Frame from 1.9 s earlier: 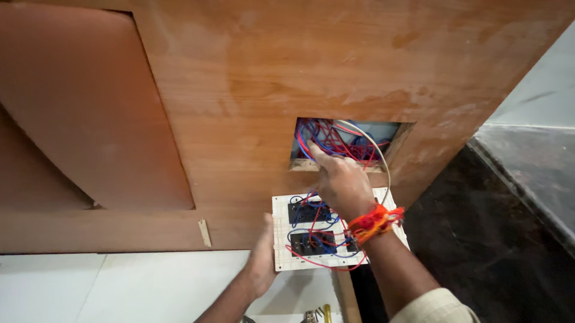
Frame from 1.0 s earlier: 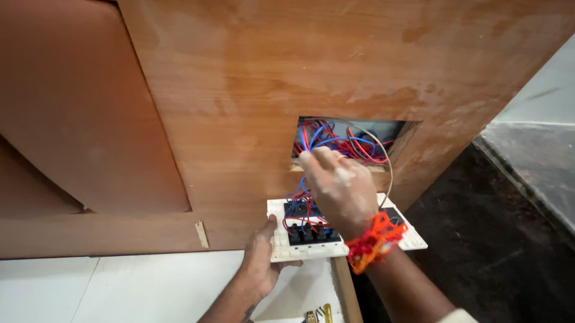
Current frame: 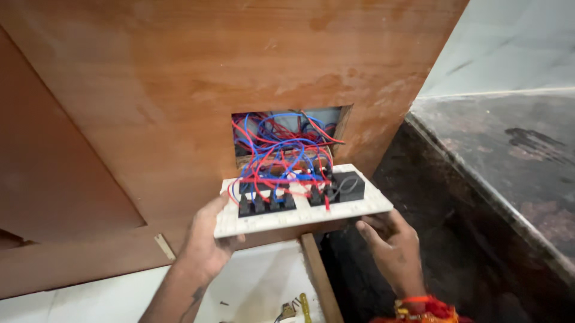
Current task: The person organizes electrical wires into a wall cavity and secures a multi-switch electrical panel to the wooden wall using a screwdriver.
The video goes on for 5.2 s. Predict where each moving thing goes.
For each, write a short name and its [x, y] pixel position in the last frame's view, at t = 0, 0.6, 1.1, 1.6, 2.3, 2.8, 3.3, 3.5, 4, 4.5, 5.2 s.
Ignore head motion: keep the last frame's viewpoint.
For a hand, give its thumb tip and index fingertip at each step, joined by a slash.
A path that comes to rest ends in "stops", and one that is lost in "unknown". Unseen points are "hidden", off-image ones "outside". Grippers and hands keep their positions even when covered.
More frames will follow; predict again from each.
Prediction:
white multi-switch panel: [300, 200] [300, 191] [300, 193] [298, 194] [298, 190] [300, 188] [301, 191] [299, 184] [298, 177] [298, 163] [290, 161]
bundle of red and blue wires: [283, 149] [283, 149] [283, 149] [274, 150] [278, 147] [275, 145] [286, 148] [262, 150] [268, 142] [273, 132] [273, 132]
left hand: [222, 196]/[240, 194] [223, 183]/[245, 183] [222, 185]/[238, 185] [223, 186]/[237, 188] [223, 184]/[236, 185] [222, 185]/[236, 185] [225, 184]/[241, 185] [223, 179]/[238, 182] [218, 173]/[240, 176] [221, 164]/[232, 169] [248, 160]/[277, 150]
right hand: [362, 226]/[373, 199] [325, 193]/[326, 191] [401, 185]/[406, 179] [281, 164]/[283, 160] [226, 182]/[239, 142] [239, 159]/[246, 142] [218, 147]/[249, 119] [277, 149]/[274, 132] [311, 123]/[308, 123] [353, 159]/[362, 139] [350, 153]/[363, 123]

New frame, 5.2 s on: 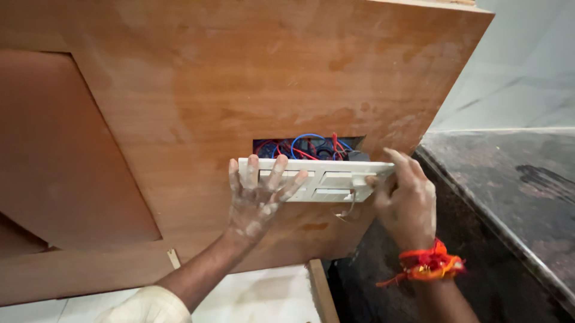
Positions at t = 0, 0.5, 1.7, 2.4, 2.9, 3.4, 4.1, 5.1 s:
white multi-switch panel: [316, 179] [320, 174] [319, 173] [312, 171] [314, 164] stops
left hand: [276, 177]/[305, 169] [280, 177]/[308, 167] [281, 176]/[296, 162] [278, 172]/[306, 156] [279, 184]/[297, 148] [282, 190]/[304, 140] [292, 174]/[304, 134] [326, 191]/[341, 139]
right hand: [374, 175]/[388, 148] [312, 162]/[326, 139] [280, 161]/[293, 140] [311, 157]/[320, 141] [370, 151]/[386, 156] [373, 146]/[391, 138] [365, 146]/[384, 135] [358, 153]/[377, 134]

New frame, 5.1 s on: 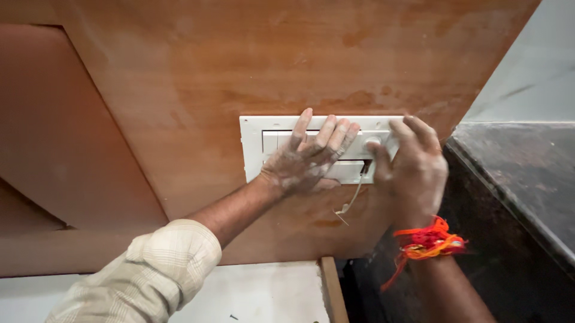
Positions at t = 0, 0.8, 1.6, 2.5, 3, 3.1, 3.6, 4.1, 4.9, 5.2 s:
white multi-switch panel: [321, 149] [316, 153] [322, 150] [325, 154] [321, 159] [326, 168] [331, 195] [324, 196] [315, 173] [320, 170]
left hand: [336, 185]/[353, 127] [351, 172]/[357, 125] [341, 187]/[360, 127] [355, 179]/[368, 134] [330, 174]/[324, 133] [330, 168]/[330, 142] [330, 197]/[333, 187] [332, 206]/[333, 205] [324, 175]/[334, 163] [323, 168]/[333, 153]
right hand: [371, 143]/[395, 120] [368, 147]/[369, 117] [391, 161]/[409, 150] [403, 137]/[410, 118] [412, 148]/[395, 129] [417, 167]/[392, 141] [414, 206]/[393, 171] [347, 188]/[336, 171] [374, 191]/[384, 160] [379, 173]/[392, 148]

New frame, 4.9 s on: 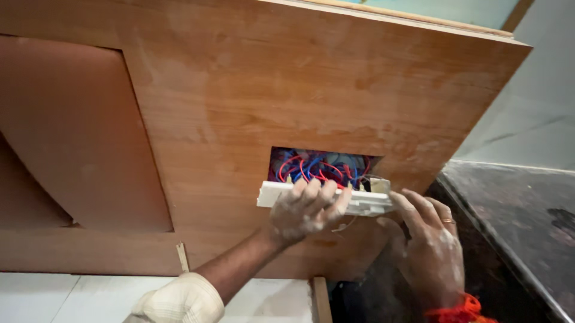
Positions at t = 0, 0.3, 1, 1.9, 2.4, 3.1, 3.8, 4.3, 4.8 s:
white multi-switch panel: [329, 198] [332, 196] [338, 196] [337, 196] [344, 199] [339, 193] [338, 180] stops
left hand: [336, 201]/[348, 191] [335, 194]/[347, 182] [307, 194]/[286, 163] [305, 190]/[292, 169] [289, 195]/[291, 168] [300, 186]/[286, 154] [312, 178]/[315, 155] [305, 200]/[338, 168] [303, 222]/[338, 170]
right hand: [381, 220]/[392, 193] [385, 204]/[398, 183] [388, 190]/[389, 164] [361, 204]/[379, 172] [362, 211]/[368, 168] [398, 196]/[428, 182] [400, 177]/[415, 181] [389, 206]/[389, 220] [335, 219]/[332, 206]

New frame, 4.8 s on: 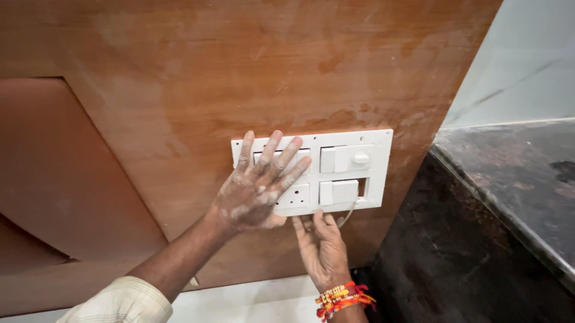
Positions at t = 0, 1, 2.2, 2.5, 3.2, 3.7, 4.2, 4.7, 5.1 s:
left hand: [283, 219]/[307, 158] [297, 210]/[307, 148] [284, 198]/[307, 151] [286, 209]/[308, 151] [300, 207]/[306, 145] [299, 204]/[305, 145] [298, 207]/[307, 147] [303, 208]/[312, 147] [316, 207]/[322, 146]
right hand: [319, 210]/[316, 197] [331, 203]/[290, 195] [377, 189]/[397, 182] [371, 179]/[386, 176] [357, 178]/[386, 151] [339, 164]/[356, 134] [340, 166]/[352, 133] [353, 169]/[361, 134] [367, 172]/[366, 138]

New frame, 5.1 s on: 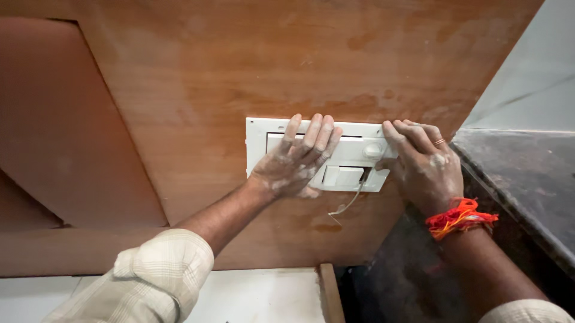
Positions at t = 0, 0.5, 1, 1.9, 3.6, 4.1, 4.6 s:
white multi-switch panel: [322, 155] [325, 156] [323, 155] [328, 157] [325, 162] [330, 159] [335, 158]
left hand: [323, 191]/[337, 127] [328, 196]/[338, 133] [320, 195]/[334, 136] [333, 197]/[350, 130] [321, 194]/[328, 148] [332, 198]/[347, 136] [337, 197]/[357, 134]
right hand: [382, 159]/[385, 122] [386, 187]/[402, 126] [373, 194]/[400, 131] [380, 177]/[397, 186] outside outside [367, 286]/[366, 280]

